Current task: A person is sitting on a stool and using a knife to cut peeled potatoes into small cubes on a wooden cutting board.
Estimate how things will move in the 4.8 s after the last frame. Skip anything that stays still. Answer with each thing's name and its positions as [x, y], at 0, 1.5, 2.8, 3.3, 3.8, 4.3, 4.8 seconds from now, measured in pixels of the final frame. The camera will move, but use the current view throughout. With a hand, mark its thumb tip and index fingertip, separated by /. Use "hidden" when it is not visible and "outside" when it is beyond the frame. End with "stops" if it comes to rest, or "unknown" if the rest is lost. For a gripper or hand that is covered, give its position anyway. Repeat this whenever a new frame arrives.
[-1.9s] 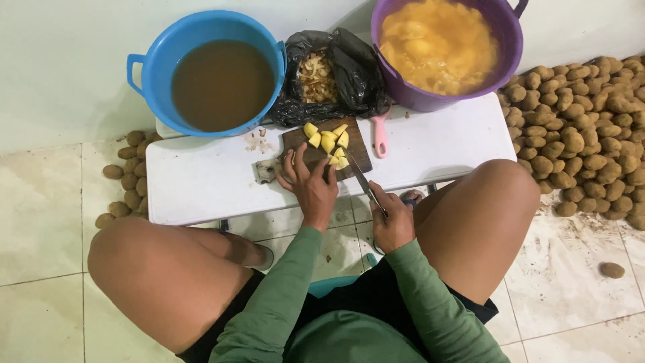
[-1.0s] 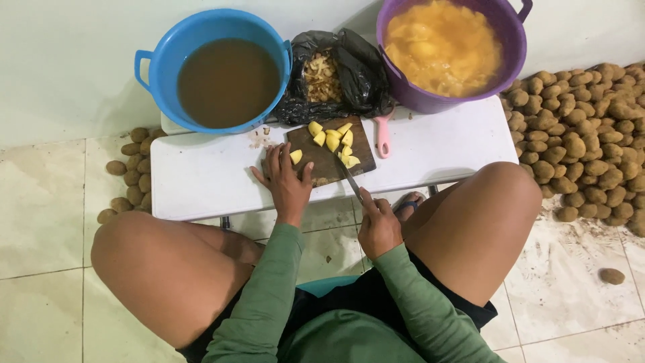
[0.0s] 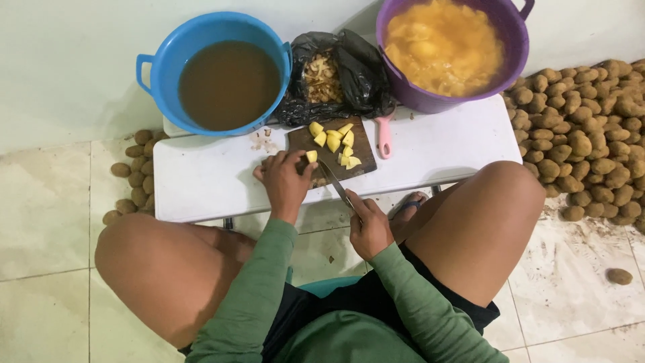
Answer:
kitchen knife: [342, 192] [324, 178] [335, 183] [323, 175] [323, 180] [335, 191] [322, 178]
right hand: [358, 214]/[348, 189] [332, 208]/[325, 174] [346, 213]/[340, 178] [333, 208]/[329, 175] [333, 215]/[327, 179] [349, 219]/[341, 188] [330, 211]/[327, 177]

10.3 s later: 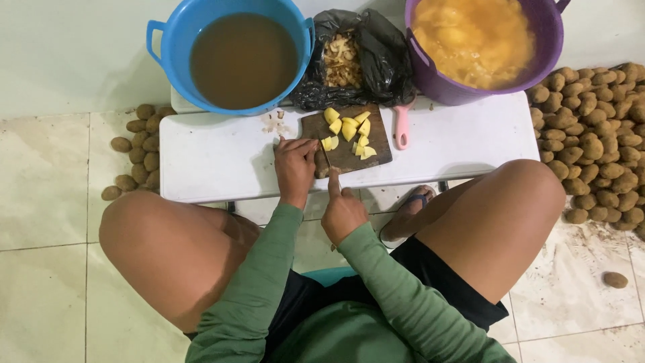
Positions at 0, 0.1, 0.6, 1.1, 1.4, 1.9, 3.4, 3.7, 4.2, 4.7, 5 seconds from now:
kitchen knife: [330, 167] [328, 166] [336, 184] [332, 174] [329, 168] [335, 181] [334, 182] [353, 186] [389, 173] [396, 169] [396, 166]
peeled potato chunk: [328, 144] [327, 144] [327, 146] [327, 144] [327, 145] [327, 145] [327, 145] [332, 145] [346, 143] [352, 145] [355, 147]
left hand: [312, 146]/[315, 140] [314, 144]/[315, 139] [317, 144]/[316, 142] [313, 145]/[313, 142] [314, 145]/[315, 142] [315, 145]/[314, 143] [314, 143]/[314, 143] [317, 144]/[317, 143] [332, 150]/[330, 150] [364, 136]/[373, 131] [362, 125]/[360, 132]
right hand: [335, 209]/[336, 172] [333, 208]/[333, 167] [347, 225]/[342, 186] [339, 213]/[338, 175] [335, 207]/[333, 167] [343, 223]/[340, 184] [345, 224]/[340, 183] [365, 216]/[355, 185] [394, 192]/[395, 165] [398, 190]/[401, 166] [400, 187]/[404, 161]

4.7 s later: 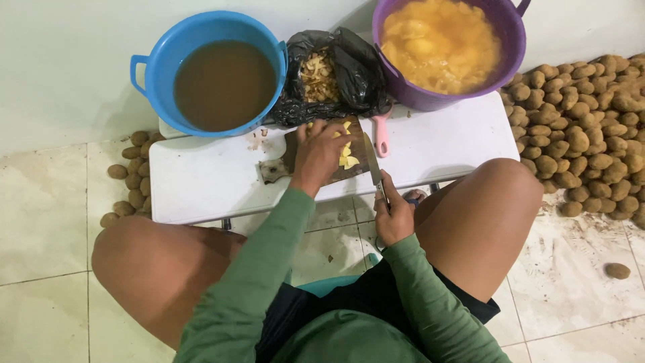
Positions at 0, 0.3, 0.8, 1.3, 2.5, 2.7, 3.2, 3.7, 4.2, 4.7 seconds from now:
kitchen knife: [377, 176] [377, 173] [371, 179] [354, 181] [341, 186] [342, 185] [350, 183] [342, 180] [338, 182] [331, 182]
large peeled potato chunk: hidden hidden hidden hidden [329, 138] [328, 142] [318, 152] [314, 152] [314, 152] [296, 141]
left hand: [345, 147]/[352, 142] [343, 137]/[342, 143] [345, 126]/[339, 116] [329, 159]/[324, 152] [330, 140]/[327, 138] [329, 143]/[329, 139] [317, 154]/[318, 151] [300, 158]/[296, 151] [315, 170]/[302, 152] [296, 146]/[293, 138]
right hand: [380, 197]/[382, 173] [382, 194]/[384, 168] [375, 198]/[375, 170] [362, 210]/[361, 178] [359, 212]/[349, 187] [362, 213]/[351, 187] [368, 209]/[357, 184] [356, 206]/[348, 179] [353, 208]/[346, 183] [346, 208]/[336, 183]

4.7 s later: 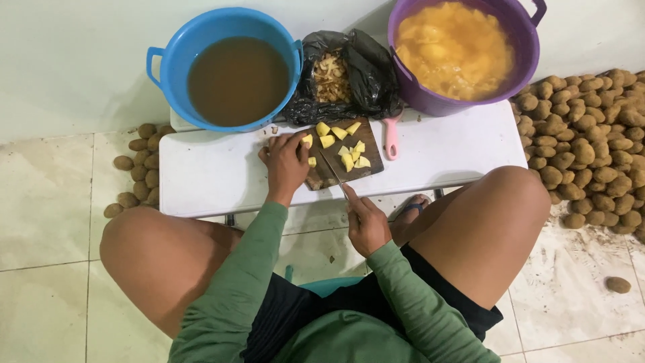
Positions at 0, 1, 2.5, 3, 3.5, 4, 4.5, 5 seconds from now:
left hand: [305, 145]/[303, 137] [312, 170]/[303, 159] [315, 159]/[316, 156] stops
right hand: [354, 209]/[345, 184] [350, 212]/[345, 185] [343, 215]/[337, 185] [338, 213]/[335, 183] [353, 233]/[349, 200] [347, 216]/[343, 184] [339, 219]/[336, 183] [346, 229]/[339, 192]

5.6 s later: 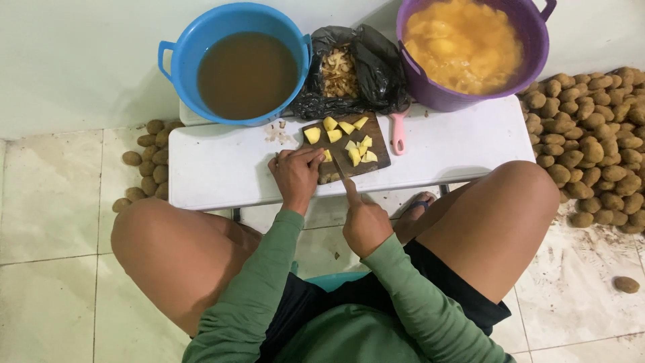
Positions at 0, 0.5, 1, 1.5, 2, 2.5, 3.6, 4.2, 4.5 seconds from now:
kitchen knife: [344, 178] [338, 176] [341, 184] [341, 179] [337, 177] [334, 176] [334, 176] [335, 185] [343, 196]
right hand: [354, 210]/[349, 177] [345, 208]/[342, 177] [352, 220]/[346, 187] [353, 214]/[348, 182] [348, 210]/[343, 180] [341, 214]/[339, 177] [343, 211]/[339, 178] [345, 223]/[340, 187] [357, 229]/[350, 199]

